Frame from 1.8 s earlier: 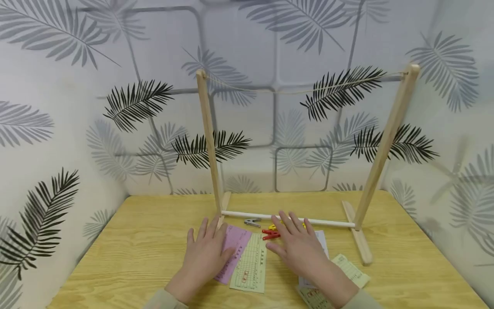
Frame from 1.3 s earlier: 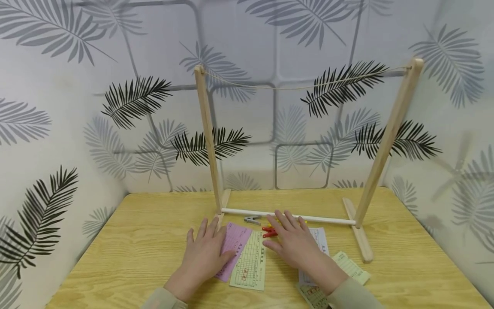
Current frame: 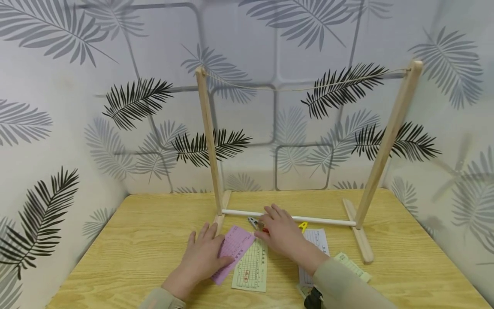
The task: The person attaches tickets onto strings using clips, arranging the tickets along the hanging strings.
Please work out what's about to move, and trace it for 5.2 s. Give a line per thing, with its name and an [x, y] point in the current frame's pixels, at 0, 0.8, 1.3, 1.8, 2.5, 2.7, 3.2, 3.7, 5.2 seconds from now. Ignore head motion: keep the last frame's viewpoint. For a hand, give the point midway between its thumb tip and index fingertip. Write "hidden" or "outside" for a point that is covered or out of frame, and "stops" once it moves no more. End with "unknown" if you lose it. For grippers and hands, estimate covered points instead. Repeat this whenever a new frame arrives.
pink ticket: [234, 250] [233, 248] [234, 250] [237, 242] [230, 236] [228, 235] [224, 228] [223, 225] [216, 208]
grey clip: [254, 223] [253, 222] [256, 223] [260, 216] [266, 215] [265, 216] [270, 212] [270, 206] [268, 199]
left hand: [232, 241] [231, 241] [233, 244] [234, 237] [228, 223] [226, 220] [221, 215] [218, 211] [214, 199]
right hand: [258, 221] [257, 221] [260, 220] [263, 215] [268, 210] [268, 209] [270, 203] [271, 200] [268, 188]

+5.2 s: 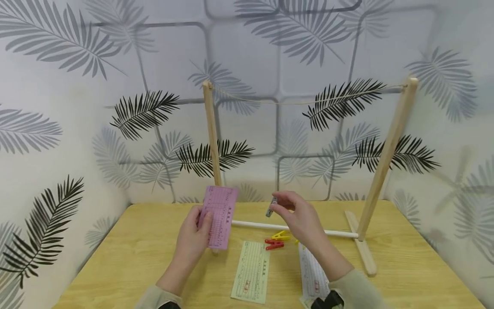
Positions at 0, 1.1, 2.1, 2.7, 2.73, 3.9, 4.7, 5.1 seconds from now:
pink ticket: [219, 217] [233, 189] [238, 166] [242, 155] [242, 154] [242, 142] [242, 137] [243, 137]
grey clip: [271, 208] [259, 139] [247, 100] [245, 91] [244, 91] [240, 93] [241, 102] [241, 101]
left hand: [217, 208] [227, 183] [230, 162] [234, 153] [234, 152] [235, 140] [235, 135] [235, 135]
right hand: [271, 197] [257, 134] [246, 95] [244, 85] [244, 85] [239, 86] [238, 94] [238, 94]

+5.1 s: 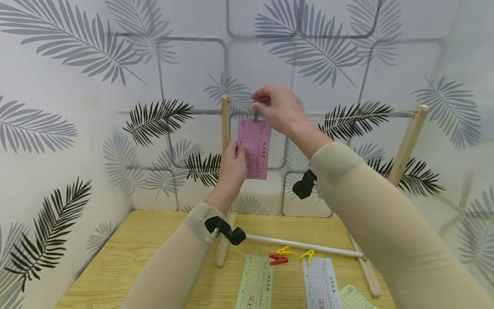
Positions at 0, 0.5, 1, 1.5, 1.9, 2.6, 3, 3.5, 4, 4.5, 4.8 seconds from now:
left hand: [247, 146] [247, 145] [247, 145] [247, 146] [246, 147] [246, 151] [244, 156] [240, 168] [236, 179] [242, 192] [246, 200]
right hand: [254, 107] [252, 109] [252, 109] [252, 110] [251, 111] [253, 113] [257, 112] [265, 115] [280, 134] [290, 172] [291, 189]

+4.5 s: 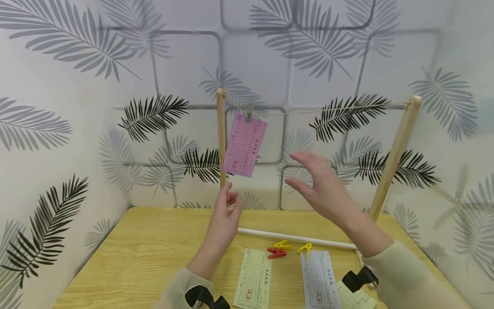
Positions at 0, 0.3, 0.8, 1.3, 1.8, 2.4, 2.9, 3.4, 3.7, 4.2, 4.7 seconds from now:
left hand: [239, 188] [243, 196] [250, 208] [254, 220] [254, 230] [254, 238] [255, 241] [255, 245] [255, 249] stops
right hand: [287, 167] [287, 183] [283, 207] [278, 221] [276, 231] [274, 241] [274, 241] [280, 240] [281, 241] [286, 243] [286, 246]

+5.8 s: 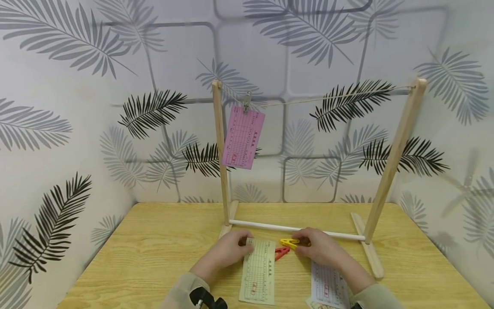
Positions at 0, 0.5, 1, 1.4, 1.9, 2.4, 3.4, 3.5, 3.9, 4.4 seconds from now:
pale yellow-green ticket: [259, 270] [258, 263] [253, 259] [253, 255] [252, 247] [252, 244] [253, 238] [252, 236] [251, 229] [258, 218]
yellow clip: [289, 243] [290, 242] [291, 236] [294, 230] [296, 226] [296, 224] [295, 207] [295, 206] [300, 198] [306, 172]
left hand: [255, 238] [253, 232] [252, 228] [252, 222] [249, 215] [249, 213] [247, 210] [246, 209] [245, 204] [253, 192]
right hand: [291, 237] [291, 234] [291, 228] [293, 223] [295, 217] [295, 213] [295, 198] [296, 196] [301, 189] [312, 169]

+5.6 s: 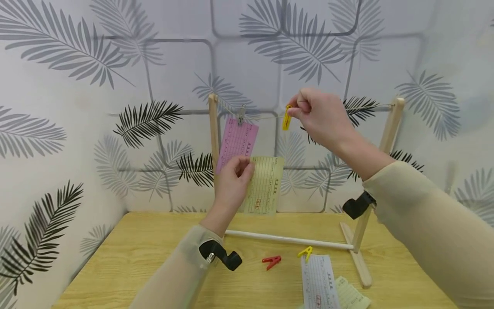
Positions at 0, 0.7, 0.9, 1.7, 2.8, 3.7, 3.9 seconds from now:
pale yellow-green ticket: [263, 185] [269, 171] [270, 169] [273, 159] [273, 155] stops
yellow clip: [287, 118] [281, 105] [279, 105] [277, 114] [274, 119] stops
left hand: [254, 163] [259, 150] [259, 147] [261, 139] [260, 134] stops
right hand: [296, 116] [287, 102] [285, 103] [281, 108] [277, 113] stops

